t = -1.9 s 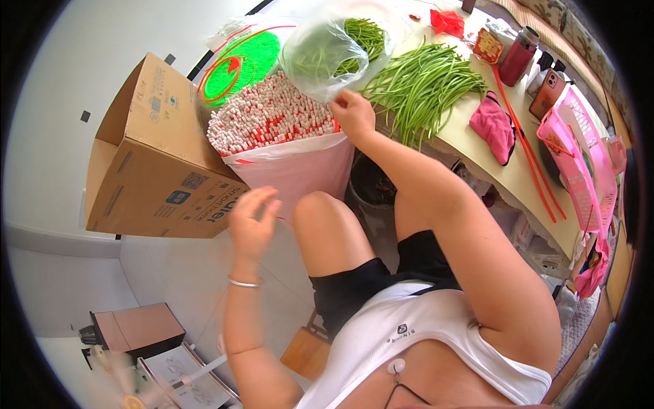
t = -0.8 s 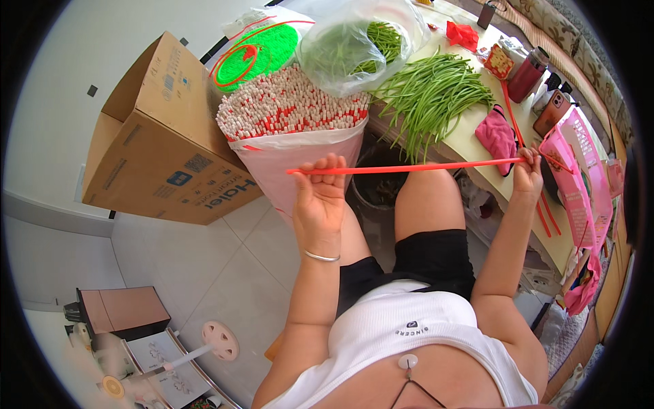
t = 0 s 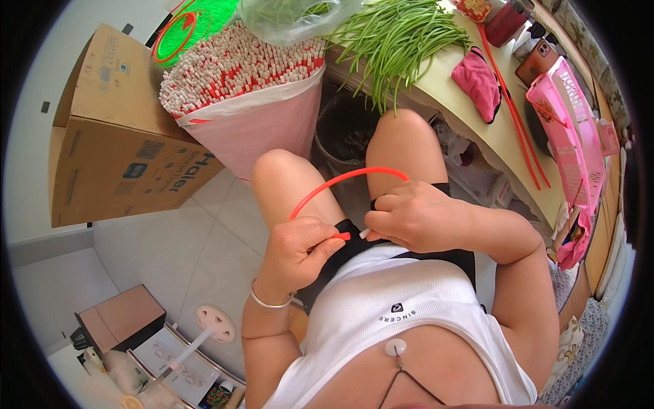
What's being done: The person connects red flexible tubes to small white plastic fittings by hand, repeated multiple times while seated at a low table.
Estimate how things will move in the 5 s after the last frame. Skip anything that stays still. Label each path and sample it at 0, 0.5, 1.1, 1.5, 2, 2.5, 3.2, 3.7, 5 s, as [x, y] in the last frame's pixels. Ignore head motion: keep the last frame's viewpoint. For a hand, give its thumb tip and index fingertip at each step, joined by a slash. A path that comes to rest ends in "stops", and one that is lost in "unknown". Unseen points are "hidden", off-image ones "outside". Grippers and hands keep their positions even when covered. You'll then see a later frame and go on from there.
red flexible tube with white fitting: [347, 175] [351, 171] [347, 176] [48, 86] hidden hidden hidden hidden hidden
red flexible tube with white fitting: hidden hidden hidden hidden [305, 64] [328, 78] [376, 110] [362, 173] [340, 185]
left hand: [344, 242]/[339, 241] [353, 233]/[349, 232] [352, 217]/[349, 217] [41, 147]/[36, 140] [173, 147]/[169, 137] [305, 107]/[326, 95] [213, 145]/[221, 134] [315, 263]/[317, 259] [345, 223]/[343, 218]
right hand: [373, 241]/[383, 228] [378, 232]/[378, 225] [376, 220]/[376, 211] [325, 85]/[324, 79] [301, 43]/[306, 44] unknown

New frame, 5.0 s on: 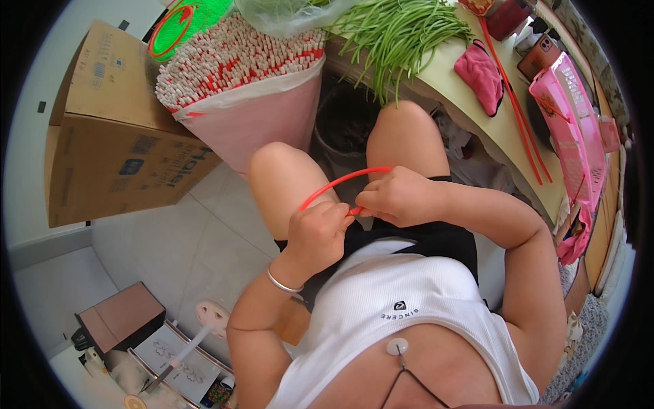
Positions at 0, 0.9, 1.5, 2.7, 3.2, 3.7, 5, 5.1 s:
red flexible tube with white fitting: hidden hidden outside [374, 165] [355, 162] [358, 167] [52, 87] [56, 91]
left hand: [348, 218]/[346, 213] [223, 140]/[220, 126] [296, 90]/[316, 80] [292, 269]/[301, 264] [356, 222]/[353, 218] [360, 223]/[356, 220] [49, 118]/[42, 115] [67, 112]/[63, 107]
right hand: [365, 218]/[367, 208] [299, 55]/[303, 57] unknown

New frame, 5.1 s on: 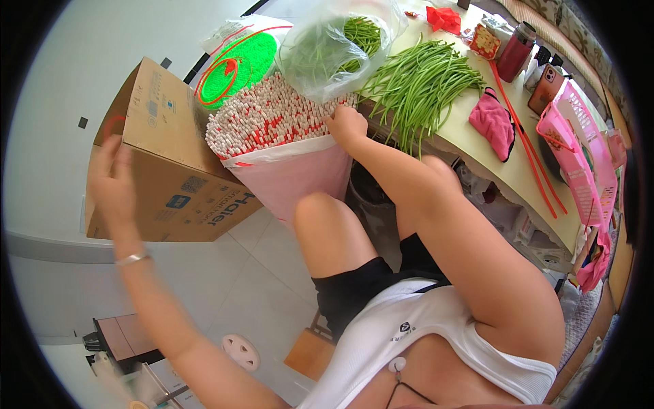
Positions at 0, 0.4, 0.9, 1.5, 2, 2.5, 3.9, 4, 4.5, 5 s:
red flexible tube with white fitting: hidden [301, 101] [448, 107] [403, 165] [398, 216] [390, 213] [74, 119] [109, 125] hidden hidden
left hand: [125, 145]/[119, 139] [320, 203]/[322, 198] [313, 152]/[328, 139] [258, 187]/[269, 176] [391, 276]/[389, 267] [393, 261]/[390, 255] [65, 157]/[49, 156] [99, 140]/[80, 137] [343, 199]/[344, 190] [336, 189]/[344, 181]
right hand: [329, 121]/[335, 121] [279, 46]/[287, 47] [592, 74]/[583, 64] [550, 129]/[548, 120] [435, 266]/[436, 255] [410, 259]/[416, 253] [334, 124]/[333, 122] [339, 117]/[340, 116] [329, 112]/[334, 111] outside

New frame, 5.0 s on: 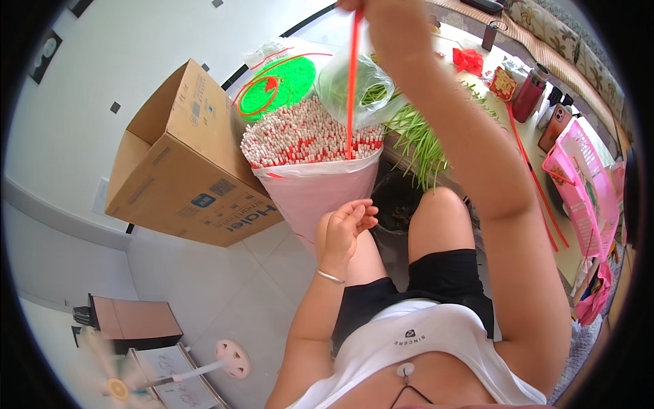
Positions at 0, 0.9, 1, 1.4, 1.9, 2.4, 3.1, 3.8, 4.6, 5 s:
red flexible tube with white fitting: [352, 87] [412, 182] [413, 193] [405, 244] [400, 240] [407, 254] [409, 269] [403, 249] [405, 241] [402, 241]
left hand: [360, 206]/[367, 201] [282, 207]/[289, 195] [271, 211]/[277, 203] [382, 288]/[377, 286] [395, 277]/[391, 274] [398, 274]/[395, 272] [308, 231]/[324, 230] [397, 296]/[396, 292] [402, 279]/[397, 276] [404, 271]/[398, 269]
right hand: outside [545, 154]/[541, 142] [547, 153]/[545, 144] [445, 275]/[446, 266] [423, 276]/[423, 269] [427, 275]/[424, 268] [501, 173]/[485, 179] [422, 292]/[427, 285] [423, 277]/[421, 274] [415, 274]/[419, 268]

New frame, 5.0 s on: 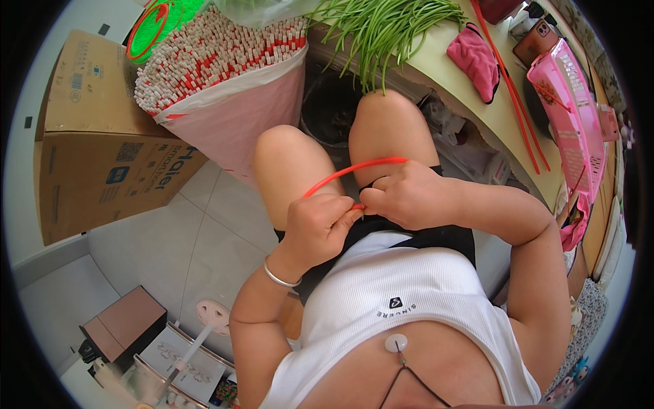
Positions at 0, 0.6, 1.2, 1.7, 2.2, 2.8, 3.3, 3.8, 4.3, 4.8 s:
red flexible tube with white fitting: [349, 170] [114, 125] hidden hidden hidden hidden hidden hidden hidden hidden
red flexible tube with white fitting: hidden hidden hidden outside [381, 92] [359, 181] [341, 164] [346, 164] [342, 165] [61, 110]
left hand: [359, 211]/[350, 210] [98, 183]/[92, 178] [151, 163]/[149, 153] [290, 127]/[300, 116] [229, 132]/[240, 108] [272, 281]/[285, 276] [346, 225]/[341, 222] [356, 218]/[346, 221] [351, 213]/[351, 204] [53, 172]/[48, 164]
right hand: [375, 212]/[379, 204] [361, 67]/[355, 42] [293, 45]/[298, 45] unknown

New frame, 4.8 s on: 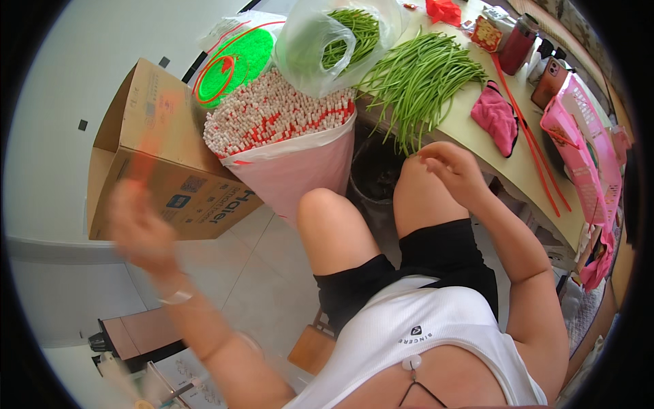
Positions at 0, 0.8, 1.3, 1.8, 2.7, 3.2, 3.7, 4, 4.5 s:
red flexible tube with white fitting: hidden hidden hidden [404, 51] [404, 227] [381, 224] [385, 222] [385, 227] [386, 229]
left hand: [137, 189]/[132, 181] [310, 220]/[309, 210] [357, 238]/[357, 232] [364, 207]/[369, 189] [218, 280]/[232, 283] [382, 280]/[380, 277] [386, 275]/[384, 271] [384, 275]/[385, 270] [389, 272]/[388, 268]
right hand: [427, 166]/[419, 148] [325, 87]/[328, 92] [333, 104]/[338, 107] unknown

